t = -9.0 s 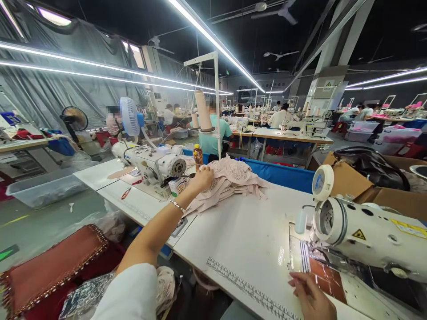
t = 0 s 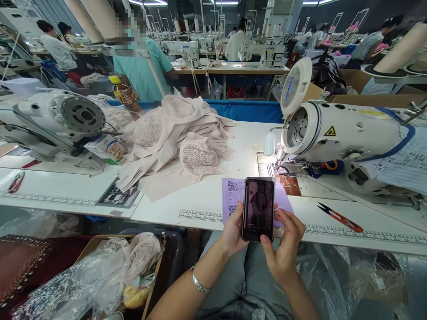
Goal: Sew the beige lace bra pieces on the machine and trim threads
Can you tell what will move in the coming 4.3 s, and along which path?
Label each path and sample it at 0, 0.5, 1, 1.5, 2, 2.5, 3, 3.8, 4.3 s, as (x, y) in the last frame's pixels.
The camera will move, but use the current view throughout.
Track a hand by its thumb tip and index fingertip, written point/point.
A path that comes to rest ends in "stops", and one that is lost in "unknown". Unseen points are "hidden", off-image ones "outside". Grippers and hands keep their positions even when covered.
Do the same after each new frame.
black smartphone: (258, 210) (258, 210) (259, 211) (250, 226) (237, 256) (237, 249) (255, 212) stops
left hand: (243, 198)/(270, 202) (243, 198)/(270, 202) (245, 198)/(270, 199) (231, 209)/(261, 210) (214, 231)/(257, 241) (216, 228)/(251, 230) (245, 197)/(262, 202) (242, 198)/(261, 202) (242, 197)/(266, 202)
right hand: (264, 231)/(280, 210) (267, 249)/(263, 221) (268, 234)/(265, 198) (291, 241)/(290, 215) (262, 235)/(256, 215) (265, 233)/(256, 216) (271, 232)/(267, 217) (277, 236)/(273, 212) (273, 256)/(264, 228)

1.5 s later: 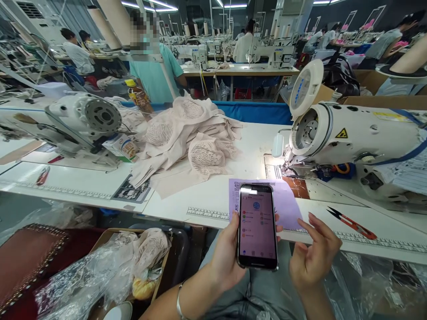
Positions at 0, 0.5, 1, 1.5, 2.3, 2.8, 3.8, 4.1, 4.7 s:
black smartphone: (257, 226) (235, 268) (239, 259) (266, 214) stops
left hand: (238, 208)/(269, 210) (222, 229)/(264, 240) (224, 226)/(258, 230) (252, 197)/(269, 203) (249, 198)/(268, 203) (249, 197)/(273, 203) (250, 198)/(274, 205) (250, 198)/(273, 206) (251, 199)/(270, 206)
right hand: (299, 243)/(298, 217) (269, 236)/(263, 216) (271, 234)/(262, 217) (278, 234)/(273, 218) (285, 237)/(280, 213) (280, 257)/(271, 229) (274, 252)/(270, 218) (272, 252)/(270, 219) (263, 238)/(267, 216)

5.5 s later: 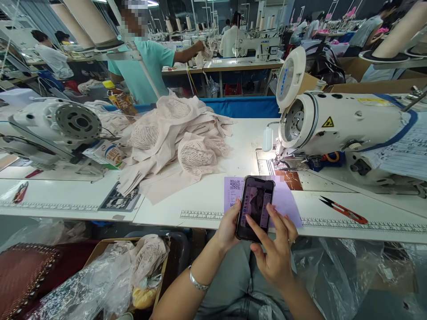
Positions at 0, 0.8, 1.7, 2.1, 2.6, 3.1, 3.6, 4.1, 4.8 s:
right hand: (254, 245)/(250, 217) (271, 230)/(271, 202) (270, 228)/(269, 201) (270, 228)/(269, 202) (272, 229)/(271, 203) (266, 258)/(250, 227) (270, 250)/(267, 216) (275, 243)/(275, 213) (269, 243)/(262, 214)

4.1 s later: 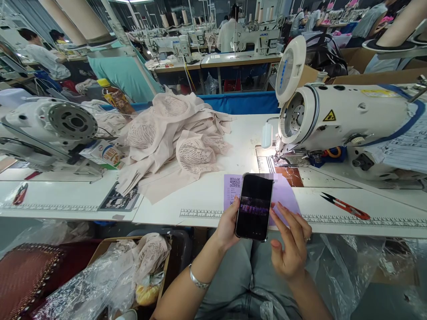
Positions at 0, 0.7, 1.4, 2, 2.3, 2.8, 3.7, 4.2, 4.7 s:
right hand: (275, 241)/(275, 210) (269, 241)/(262, 212) (264, 242)/(251, 218) (263, 247)/(252, 218) (259, 249)/(248, 219) (276, 245)/(263, 221) (274, 248)/(261, 222) (277, 247)/(263, 221) (279, 246)/(264, 221)

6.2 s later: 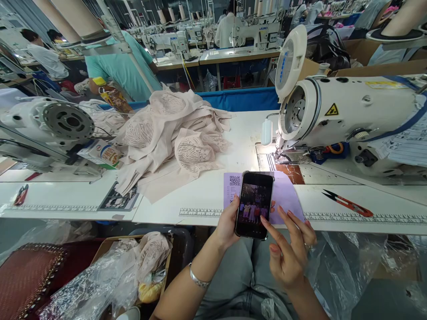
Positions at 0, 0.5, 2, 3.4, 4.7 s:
right hand: (274, 245)/(262, 220) (271, 244)/(258, 219) (264, 246)/(254, 219) stops

